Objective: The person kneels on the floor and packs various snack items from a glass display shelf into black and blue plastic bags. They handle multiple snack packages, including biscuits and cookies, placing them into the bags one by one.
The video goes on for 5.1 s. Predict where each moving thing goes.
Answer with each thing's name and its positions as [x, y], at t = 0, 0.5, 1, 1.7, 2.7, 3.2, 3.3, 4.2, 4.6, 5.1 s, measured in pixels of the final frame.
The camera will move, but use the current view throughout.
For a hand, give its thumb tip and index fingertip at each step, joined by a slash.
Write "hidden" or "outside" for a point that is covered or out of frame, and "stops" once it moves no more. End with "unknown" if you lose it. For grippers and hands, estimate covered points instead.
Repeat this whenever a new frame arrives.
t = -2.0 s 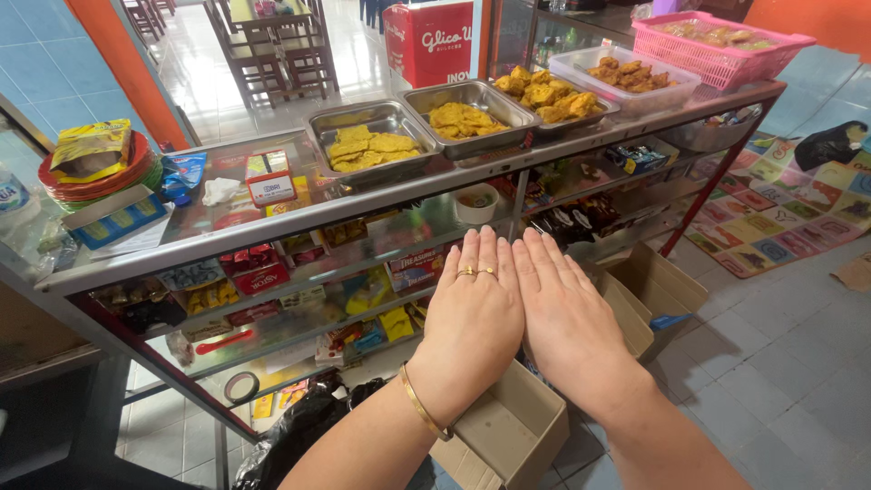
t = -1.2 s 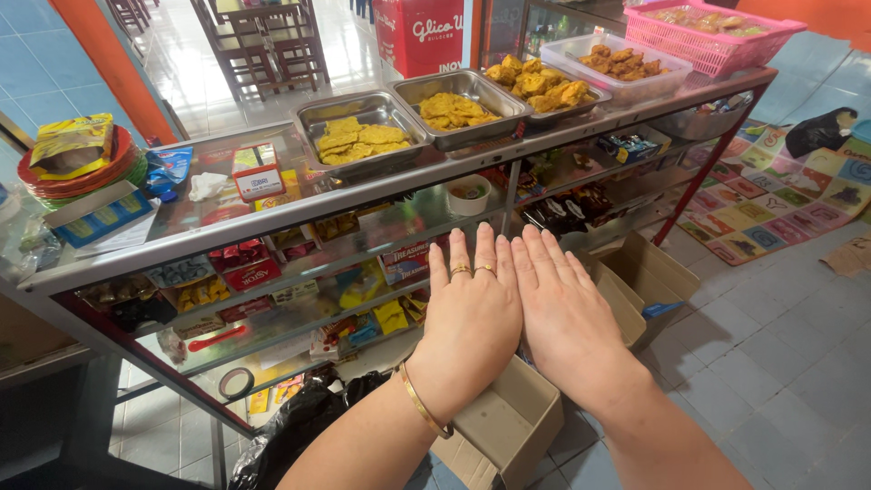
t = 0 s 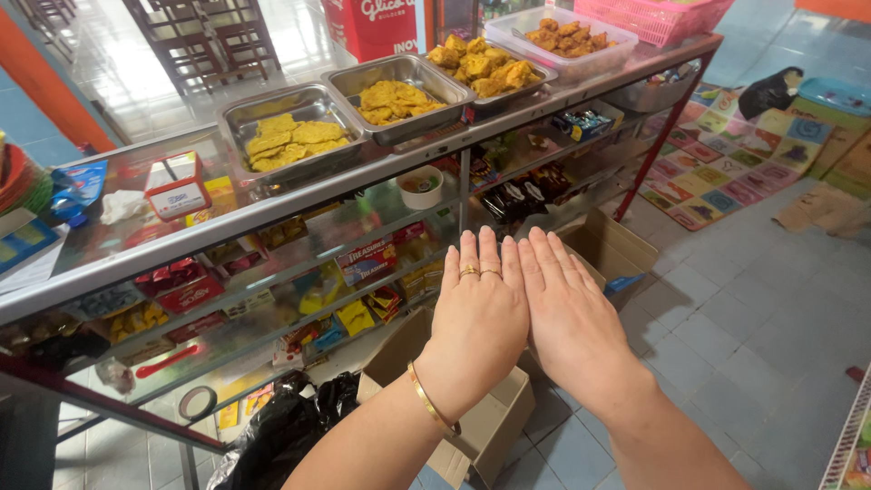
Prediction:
left hand: [508, 299]/[505, 238] [515, 258]/[520, 211] [616, 198]/[615, 160] [702, 134]/[693, 112] [651, 148]/[641, 137] [642, 187]/[635, 179] [640, 192]/[634, 185] [598, 280]/[576, 260] [595, 275]/[570, 259] [582, 285]/[557, 270]
right hand: [542, 311]/[528, 240] [544, 266]/[537, 214] [638, 193]/[628, 161] [716, 143]/[703, 108] [667, 135]/[670, 116] [651, 179]/[657, 159] [649, 188]/[653, 169] [609, 231]/[607, 214] [610, 254]/[615, 231] [617, 241]/[609, 237]

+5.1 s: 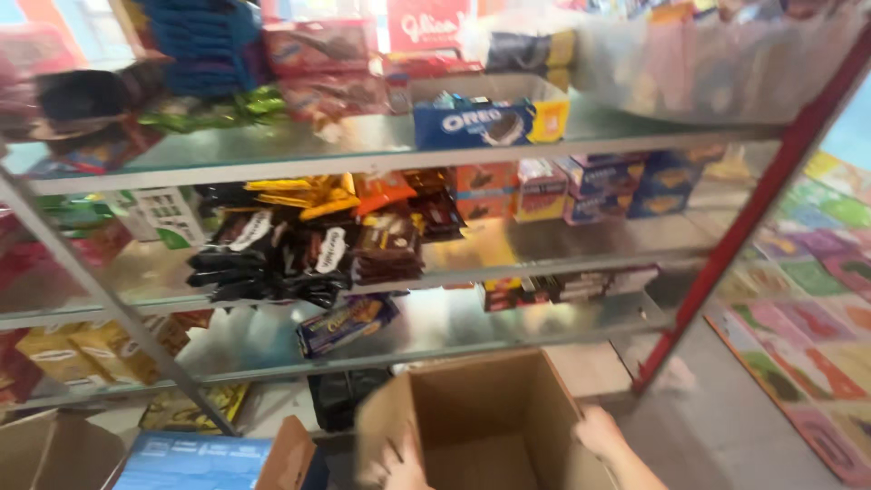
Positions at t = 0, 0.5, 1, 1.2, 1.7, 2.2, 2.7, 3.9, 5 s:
brown cardboard box with blue flap: [490, 429] [523, 424] [276, 472] [276, 472] hidden hidden hidden hidden hidden
blue printed water-bottle carton: [223, 478] [223, 478] [233, 479] [257, 476] [316, 423] [340, 379] stops
plain brown cardboard box: [54, 456] [54, 456] outside outside [100, 479] outside [118, 440] [114, 471] outside
left hand: [431, 475]/[407, 416] [406, 415]/[391, 371] outside outside outside outside outside outside outside
right hand: [575, 425]/[570, 408] [446, 358]/[454, 330] outside outside outside/[309, 488] outside/[170, 471] outside outside/[56, 458] outside/[150, 456]

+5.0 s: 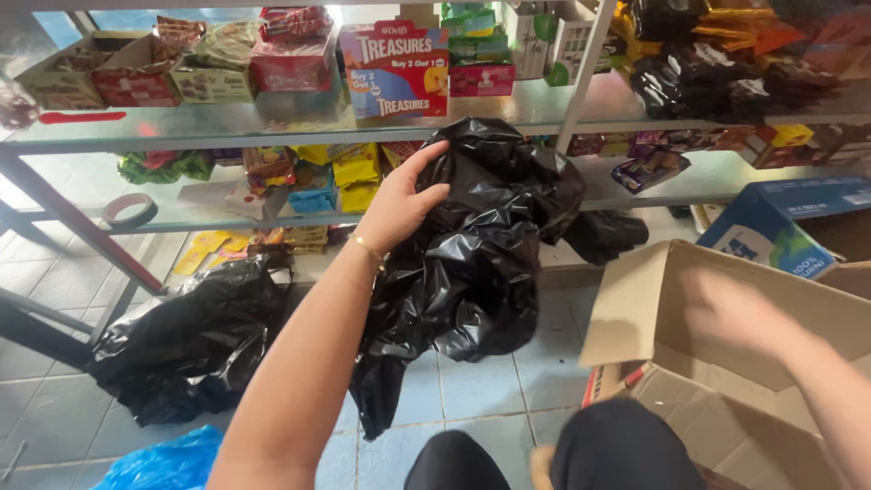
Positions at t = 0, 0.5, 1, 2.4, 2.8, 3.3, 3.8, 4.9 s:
plain brown cardboard box: [728, 367] [682, 290] hidden hidden hidden hidden hidden hidden
black plastic bag: [470, 252] [456, 186] [401, 162] [267, 139] [165, 177] [47, 110] outside outside
left hand: [444, 191]/[443, 144] [386, 164]/[383, 117] [309, 125]/[316, 136] [213, 172]/[146, 124] [122, 213]/[48, 158] outside outside outside/[15, 175]
right hand: [706, 316]/[695, 283] [521, 83]/[516, 100] [496, 114]/[492, 91] [362, 43]/[369, 35] [236, 158]/[224, 164] [216, 64]/[197, 76] [27, 14]/[28, 9] [173, 223]/[145, 215]

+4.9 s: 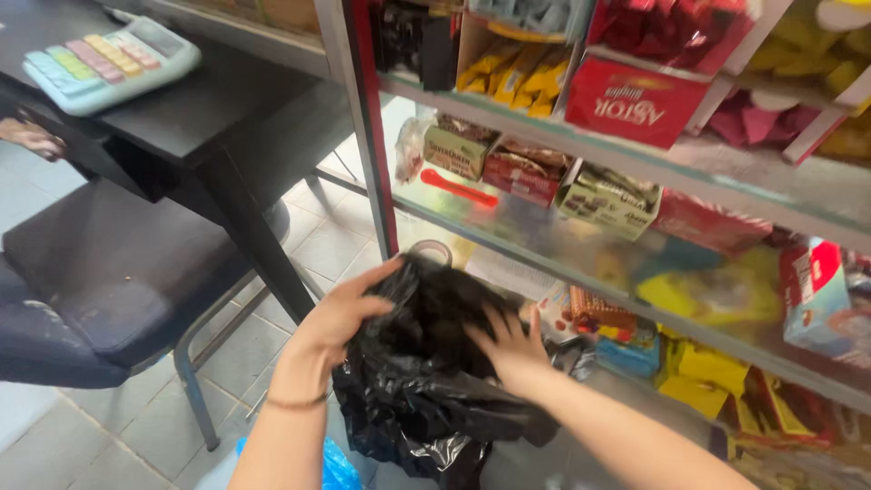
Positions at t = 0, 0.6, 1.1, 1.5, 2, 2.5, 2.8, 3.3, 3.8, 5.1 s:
black plastic bag: [442, 354] [454, 372] [461, 360] [473, 366] [506, 411] [521, 439] [520, 437] [511, 462] [513, 458] [520, 460]
roll of black tape: [430, 253] [430, 275] [438, 246] [450, 187] [440, 192] hidden hidden hidden hidden hidden
orange-brown biscuit pack: [602, 310] [602, 310] [602, 310] [598, 308] [594, 306] [588, 355] [547, 436] [523, 454] stops
white cookie pack: [555, 316] [555, 316] [555, 316] [555, 316] [555, 316] [555, 316] [555, 316] [555, 316] [572, 312] [507, 440]
left hand: [385, 311]/[400, 272] [423, 324]/[410, 296] [413, 317]/[416, 285] [435, 319]/[435, 286] [445, 367]/[461, 328] [472, 415]/[479, 375] [493, 425]/[491, 389] [474, 433]/[468, 395] [480, 429]/[471, 383] [488, 442]/[481, 388]
right hand: [493, 354]/[470, 331] [443, 280]/[437, 267] [460, 280]/[457, 265] [451, 203]/[446, 185] [569, 331]/[607, 329] [603, 411]/[635, 394] [569, 443]/[562, 445] [524, 480]/[539, 461] [523, 309]/[565, 288] [491, 452]/[494, 436]

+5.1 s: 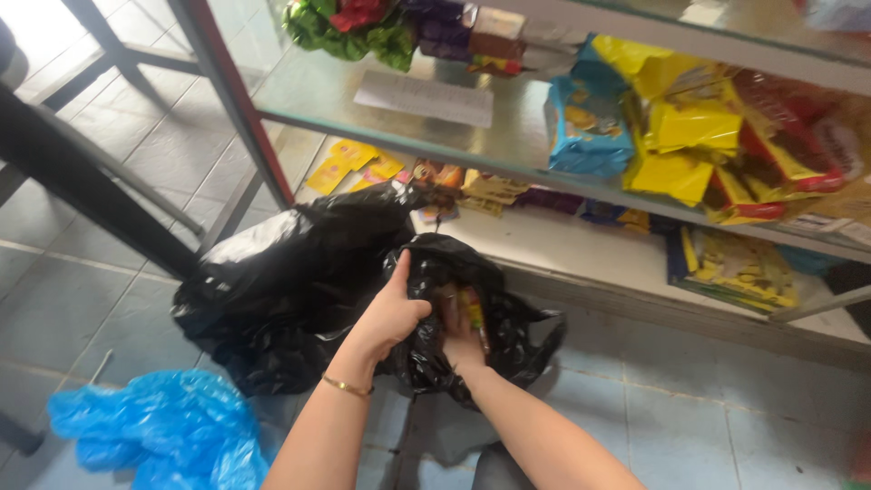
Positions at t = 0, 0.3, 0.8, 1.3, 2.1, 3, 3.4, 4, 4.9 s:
black plastic bag: [470, 320] [477, 321] [467, 323] [471, 320] [464, 311] [461, 313] [447, 331] [466, 311] [453, 317]
yellow biscuit pack: [646, 65] [646, 65] [631, 61] [635, 94] [419, 286] [453, 306] stops
blue biscuit pack: [589, 127] [589, 127] [589, 127] [589, 127] [589, 127] [588, 113] [466, 310] [394, 295] [389, 303]
left hand: [425, 308]/[403, 251] [422, 287]/[399, 240] [416, 289]/[397, 244] [397, 289]/[410, 255] [393, 295]/[384, 245] [384, 297]/[376, 258] [386, 305]/[371, 257] [388, 309]/[384, 253] [383, 302]/[362, 252]
right hand: [434, 333]/[434, 315] [539, 221]/[548, 208] [597, 105]/[638, 43] [652, 118]/[648, 126] [421, 340]/[418, 337] [555, 150]/[601, 125] [507, 331]/[507, 310] [395, 343]/[374, 328] [664, 145]/[719, 123]

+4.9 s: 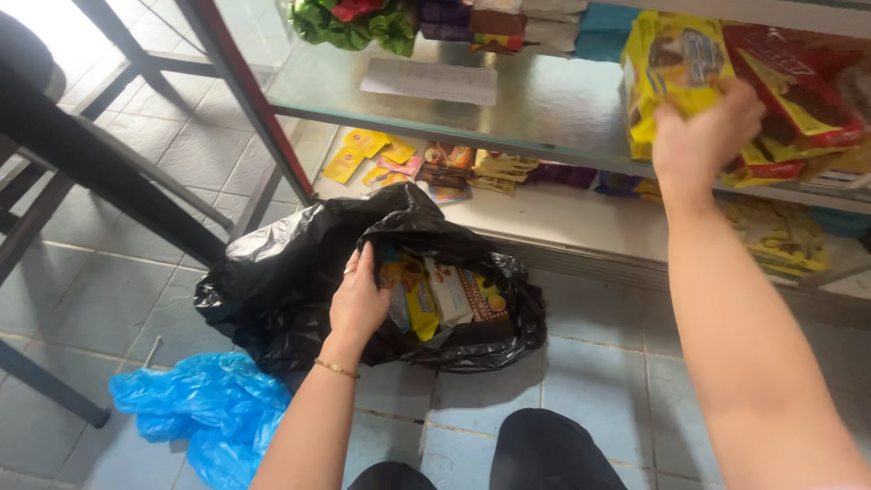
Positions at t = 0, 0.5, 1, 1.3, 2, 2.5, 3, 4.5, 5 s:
black plastic bag: [449, 299] [448, 301] [452, 307] [453, 285] [453, 285] [453, 285] [453, 285] [479, 296] [516, 284]
yellow biscuit pack: [678, 68] [428, 301] [458, 276] [458, 276] [458, 276] [458, 276] [444, 284] [472, 272] [472, 272]
yellow biscuit pack: [642, 133] [642, 133] [642, 133] [745, 69] [642, 154] [477, 281] [486, 288] [521, 273] [521, 273]
left hand: [388, 288]/[365, 241] [379, 296]/[360, 238] [412, 295]/[401, 239] [568, 178]/[566, 139] [523, 194]/[537, 198] [412, 264]/[411, 245] [444, 309]/[424, 262] [405, 220]/[410, 234] [473, 136]/[478, 127]
right hand: [666, 111]/[723, 82] [468, 320]/[479, 295] [462, 286]/[480, 253] [640, 157]/[695, 135] [615, 179]/[616, 180] [507, 292]/[473, 291] [497, 297]/[512, 280] [553, 254]/[553, 265] [550, 114]/[559, 106]

